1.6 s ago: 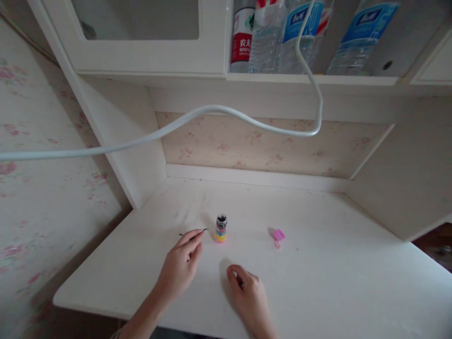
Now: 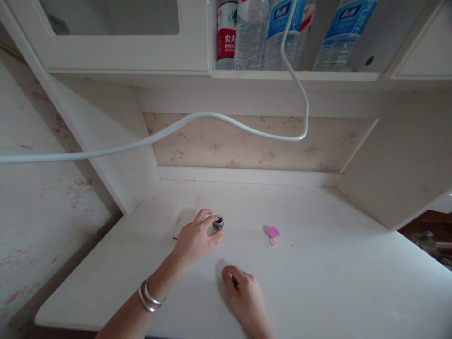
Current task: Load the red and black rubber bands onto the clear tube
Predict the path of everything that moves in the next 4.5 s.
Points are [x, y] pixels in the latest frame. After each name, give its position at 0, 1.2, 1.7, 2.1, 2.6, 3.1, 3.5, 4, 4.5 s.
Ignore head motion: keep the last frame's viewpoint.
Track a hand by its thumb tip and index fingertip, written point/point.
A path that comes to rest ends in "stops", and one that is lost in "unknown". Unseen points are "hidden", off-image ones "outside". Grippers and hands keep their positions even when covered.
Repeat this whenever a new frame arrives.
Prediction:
left hand: [219, 230]/[218, 221] [215, 228]/[216, 217] [215, 228]/[215, 217] [214, 227]/[216, 217] [211, 232]/[212, 216] [173, 269]/[176, 271] stops
right hand: [227, 272]/[221, 277] [227, 271]/[221, 275] [227, 271]/[222, 276] [226, 271]/[222, 276] [227, 270]/[222, 275] [221, 274]/[217, 279] [189, 253]/[193, 249] [188, 242]/[190, 246] [192, 243]/[192, 243]

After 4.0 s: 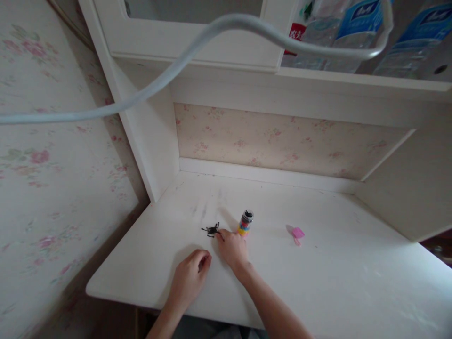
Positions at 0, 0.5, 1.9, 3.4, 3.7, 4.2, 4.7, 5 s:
small black rubber band: [220, 234] [223, 233] [254, 211] [254, 215] [260, 243] [258, 244] stops
small black rubber band: hidden hidden hidden [243, 216] [251, 212] [255, 212] [253, 212] [252, 213]
left hand: [209, 257]/[211, 261] [209, 258]/[212, 260] [209, 260]/[212, 262] [240, 211]/[242, 215] [249, 208]/[250, 211] [250, 209]/[252, 210] [243, 214]/[252, 209] [241, 219]/[251, 213]
right hand: [220, 233]/[220, 238] [226, 236]/[223, 235] [257, 215]/[253, 212] [256, 225]/[253, 217] [259, 240]/[259, 245] [258, 244]/[252, 247] stops

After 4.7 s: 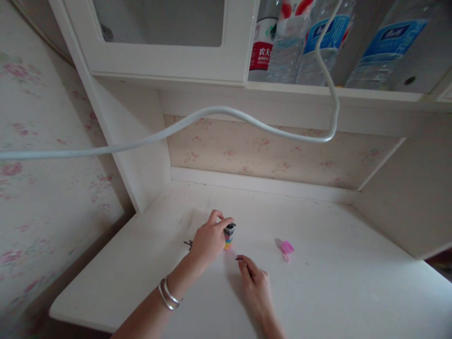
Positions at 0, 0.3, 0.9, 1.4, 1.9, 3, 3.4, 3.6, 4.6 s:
small black rubber band: [239, 258] [237, 260] [238, 258] [244, 248] [231, 223] stops
left hand: [221, 227]/[233, 221] [220, 232]/[232, 226] [219, 230]/[232, 224] [194, 264]/[203, 255] [191, 282]/[200, 276] [191, 284]/[199, 280] [191, 284]/[200, 281] stops
right hand: [240, 260]/[235, 259] [239, 262]/[234, 261] [241, 260]/[236, 259] [246, 252]/[244, 249] [235, 225]/[232, 223] [238, 227]/[231, 221] [239, 236]/[230, 222] stops

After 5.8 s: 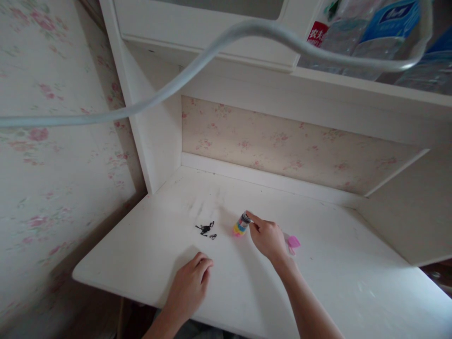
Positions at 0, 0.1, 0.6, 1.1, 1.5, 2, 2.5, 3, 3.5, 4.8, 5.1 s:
small black rubber band: [198, 226] [198, 226] [198, 226] [198, 226] [198, 226] [198, 226] [198, 226] [198, 226] [200, 228] [250, 214] [249, 215]
left hand: [207, 269]/[215, 269] [207, 268]/[215, 269] [207, 269]/[215, 270] [207, 269]/[215, 270] [207, 269]/[215, 271] [207, 270]/[215, 271] [208, 269]/[215, 272] [208, 266]/[215, 268] [199, 230]/[200, 227] [249, 210]/[248, 214] [236, 213]/[246, 210]
right hand: [255, 224]/[247, 214] [254, 223]/[246, 214] [255, 222]/[248, 212] [256, 223]/[248, 213] [255, 224]/[246, 215] [254, 226]/[245, 215] [255, 225]/[247, 214] [264, 232]/[258, 219] [258, 254]/[251, 249] [258, 255]/[248, 252] [258, 256]/[248, 252]

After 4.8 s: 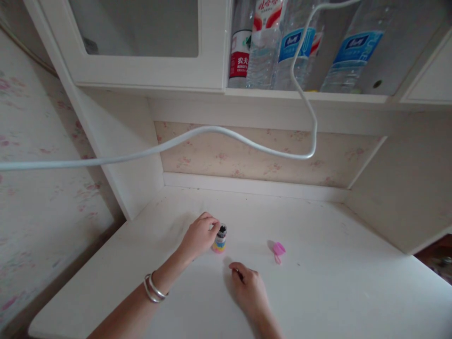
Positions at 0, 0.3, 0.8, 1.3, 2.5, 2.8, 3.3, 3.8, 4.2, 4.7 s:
small black rubber band: hidden hidden hidden hidden [192, 256] [196, 251] [201, 248] [220, 228] stops
left hand: [219, 223]/[220, 227] [206, 228]/[218, 223] [209, 236]/[224, 228] [213, 233]/[224, 231] [171, 287]/[178, 283] stops
right hand: [237, 271]/[228, 269] [237, 271]/[228, 269] [237, 272]/[228, 269] [237, 272]/[228, 270] [193, 260]/[195, 259] [198, 256]/[199, 261] [201, 250]/[201, 253] [222, 229]/[222, 230] [223, 225]/[223, 228] [224, 226]/[224, 228]

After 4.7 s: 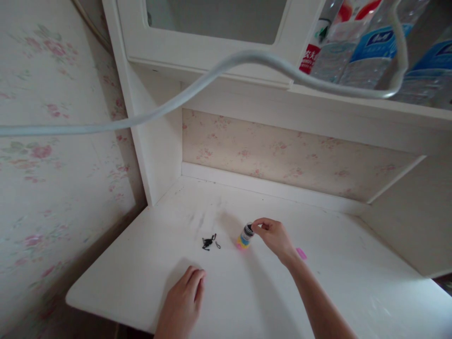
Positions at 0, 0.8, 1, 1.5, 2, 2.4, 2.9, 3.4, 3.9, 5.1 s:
left hand: [202, 281]/[207, 277] [202, 281]/[208, 278] [203, 277]/[207, 275] [200, 255]/[201, 246] [201, 253]/[202, 248] [202, 252]/[204, 249] [203, 250]/[203, 250] [199, 245]/[200, 248] [196, 245]/[197, 247] [217, 241]/[216, 242]
right hand: [255, 226]/[252, 228] [257, 219]/[253, 224] [264, 223]/[258, 222] [257, 236]/[254, 226] [257, 237]/[252, 227] stops

